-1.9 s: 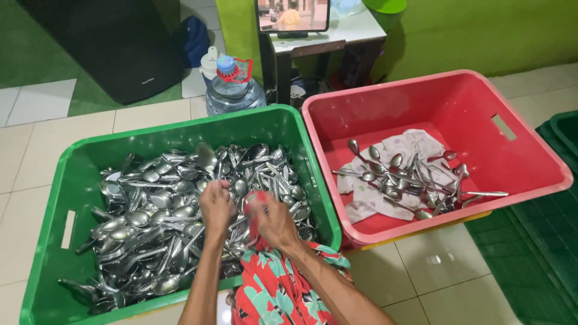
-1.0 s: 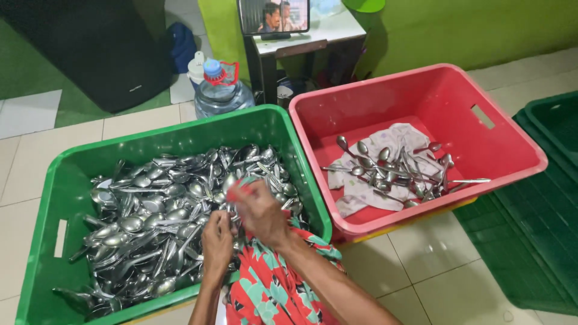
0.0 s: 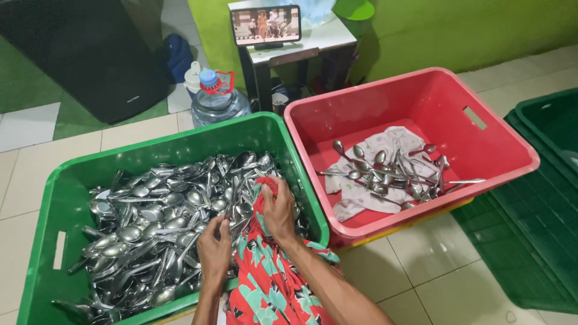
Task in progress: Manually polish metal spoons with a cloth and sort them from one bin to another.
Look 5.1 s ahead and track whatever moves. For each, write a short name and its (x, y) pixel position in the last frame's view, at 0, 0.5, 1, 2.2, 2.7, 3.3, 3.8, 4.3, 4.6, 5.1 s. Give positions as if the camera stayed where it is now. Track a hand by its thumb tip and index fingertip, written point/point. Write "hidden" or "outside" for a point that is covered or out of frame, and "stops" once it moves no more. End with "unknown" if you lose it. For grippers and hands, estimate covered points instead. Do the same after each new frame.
red and teal floral cloth: (271, 271) (273, 275) (274, 277) (270, 275) (274, 277) (271, 272) (271, 272) (270, 278) (273, 277) (269, 285)
metal spoon: (246, 219) (238, 216) (225, 201) (238, 196) (214, 215) (231, 195) (246, 220) (204, 211) (220, 204) (236, 216)
left hand: (226, 224)/(228, 217) (236, 226)/(239, 223) (228, 220)/(232, 223) (235, 207)/(224, 195) (201, 193)/(219, 200) (210, 217)/(218, 210) (233, 231)/(237, 229) (210, 209)/(230, 203) (217, 210)/(229, 208) (228, 228)/(239, 228)
right hand: (265, 186)/(268, 178) (248, 198)/(247, 189) (246, 205)/(240, 208) (239, 199)/(242, 200) (232, 235)/(235, 238) (282, 184)/(271, 186) (267, 186)/(264, 185) (248, 207)/(246, 207) (243, 205)/(240, 192) (248, 203)/(248, 194)

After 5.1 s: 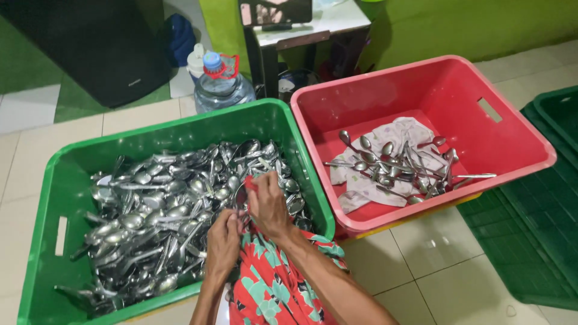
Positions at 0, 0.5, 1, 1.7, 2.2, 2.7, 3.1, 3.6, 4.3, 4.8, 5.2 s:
red and teal floral cloth: (274, 274) (276, 272) (275, 272) (272, 266) (277, 265) (281, 267) (282, 267) (277, 265) (282, 254) (285, 252) (285, 245)
metal spoon: (240, 204) (237, 209) (231, 217) (241, 185) (221, 208) (212, 197) (191, 194) (279, 169) (397, 134) stops
left hand: (233, 217)/(243, 217) (238, 226)/(246, 217) (233, 230)/(234, 219) (233, 195)/(216, 191) (188, 169)/(211, 173) (198, 169)/(212, 177) (129, 184)/(147, 186) (247, 198)/(253, 199) (225, 196)/(226, 195) (251, 199)/(256, 192) (245, 195)/(245, 195)
right hand: (253, 191)/(253, 182) (247, 191)/(245, 186) (242, 199)/(242, 198) (246, 195)/(244, 202) (241, 187)/(243, 197) (228, 220)/(227, 202) (227, 235)/(237, 225) (253, 182)/(253, 190) (295, 169)/(299, 172) (287, 175)/(292, 177) (284, 175)/(289, 176)

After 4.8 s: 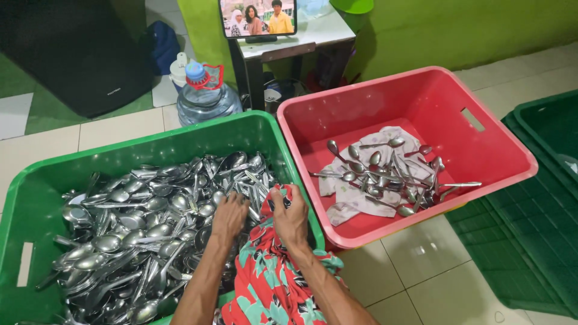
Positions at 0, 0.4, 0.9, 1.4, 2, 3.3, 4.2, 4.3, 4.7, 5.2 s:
red and teal floral cloth: (274, 271) (273, 264) (268, 271) (270, 277) (268, 279) (265, 286) (263, 284) (269, 281) (269, 286) (268, 293)
large metal spoon: hidden hidden (183, 213) (215, 205) (209, 208) (227, 222) (238, 221) (238, 217) (223, 214) (227, 222)
left hand: (238, 212)/(243, 204) (232, 207)/(232, 207) (192, 234)/(190, 229) (210, 228)/(219, 231) (209, 229)/(217, 229) (227, 235)/(232, 236) (228, 235)/(236, 240) (218, 228)/(230, 233) (218, 228)/(229, 239) (232, 236)/(233, 239)
right hand: (274, 190)/(280, 191) (272, 190)/(277, 190) (267, 198)/(263, 178) (254, 203)/(255, 190) (248, 204)/(240, 183) (233, 215)/(231, 209) (255, 200)/(250, 197) (257, 192)/(259, 189) (230, 209)/(222, 201) (233, 215)/(224, 211)

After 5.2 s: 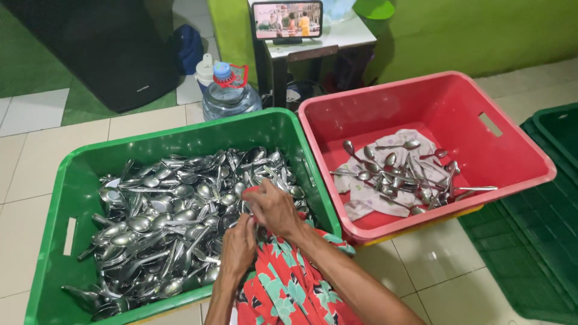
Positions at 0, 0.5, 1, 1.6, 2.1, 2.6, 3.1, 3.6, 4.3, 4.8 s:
red and teal floral cloth: (284, 275) (283, 267) (285, 265) (281, 259) (280, 263) (282, 271) (286, 266) (286, 265) (276, 259) (280, 268)
large metal spoon: (247, 209) (255, 209) (253, 200) (251, 195) (253, 178) (233, 187) (206, 206) (228, 221) (218, 195) (242, 194)
left hand: (252, 222)/(252, 226) (243, 216)/(251, 222) (244, 218)/(249, 223) (248, 216)/(252, 221) (249, 215)/(236, 209) (231, 196)/(220, 183) (185, 175)/(205, 182) (217, 226)/(224, 224) (206, 222)/(212, 222) (234, 222)/(237, 224)
right hand: (254, 202)/(246, 198) (271, 182)/(266, 177) (267, 185)/(263, 179) (280, 175)/(273, 168) (257, 184)/(256, 181) (245, 192)/(240, 196) (228, 225)/(231, 231) (264, 177)/(261, 166) (278, 181)/(260, 185) (241, 207)/(238, 204)

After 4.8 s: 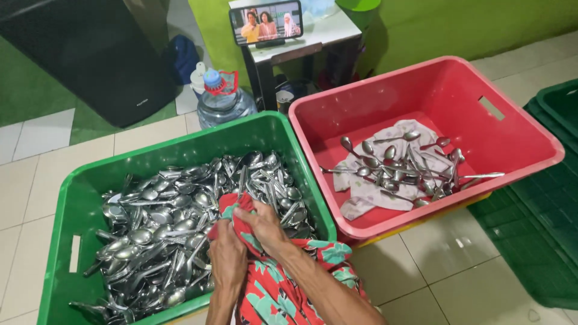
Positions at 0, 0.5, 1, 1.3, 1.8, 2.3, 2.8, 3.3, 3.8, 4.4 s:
large metal spoon: (238, 199) (257, 225) (238, 189) (263, 176) (224, 227) (222, 230) (247, 211) (230, 217) (237, 206) (212, 209)
left hand: (232, 228)/(235, 229) (246, 239)/(250, 240) (229, 219)/(215, 211) (256, 246)/(254, 243) (223, 231)/(220, 182) (210, 236)/(209, 240) (247, 232)/(254, 237) (231, 239)/(235, 239) (237, 232)/(250, 242) (212, 194)/(226, 190)
right hand: (236, 212)/(233, 209) (269, 179)/(266, 183) (237, 211)/(235, 205) (256, 191)/(256, 188) (239, 227)/(235, 227) (232, 205)/(240, 204) (246, 196)/(251, 191) (234, 213)/(232, 198) (254, 190)/(233, 191) (222, 224)/(215, 220)

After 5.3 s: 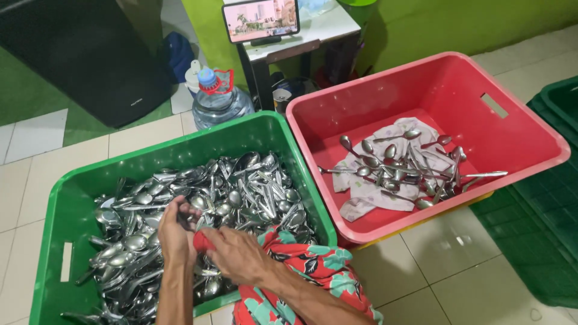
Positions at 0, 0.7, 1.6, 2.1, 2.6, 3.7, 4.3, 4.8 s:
red and teal floral cloth: (294, 280) (282, 279) (281, 274) (288, 279) (282, 279) (286, 265) (293, 283) (274, 268)
large metal spoon: (191, 227) (184, 233) (174, 209) (214, 233) (222, 234) (209, 213) (217, 182) (298, 198)
left hand: (173, 203)/(182, 197) (169, 216)/(169, 212) (177, 210)/(180, 208) (215, 237)/(225, 237) (219, 247)/(215, 226) (195, 200)/(209, 192) (168, 167)/(163, 160) (235, 216)/(237, 218)
right hand: (210, 253)/(204, 230) (210, 254)/(214, 237) (236, 206)/(231, 214) (218, 231)/(215, 212) (236, 201)/(231, 195) (216, 232)/(204, 202) (220, 257)/(212, 232) (258, 203)/(247, 198)

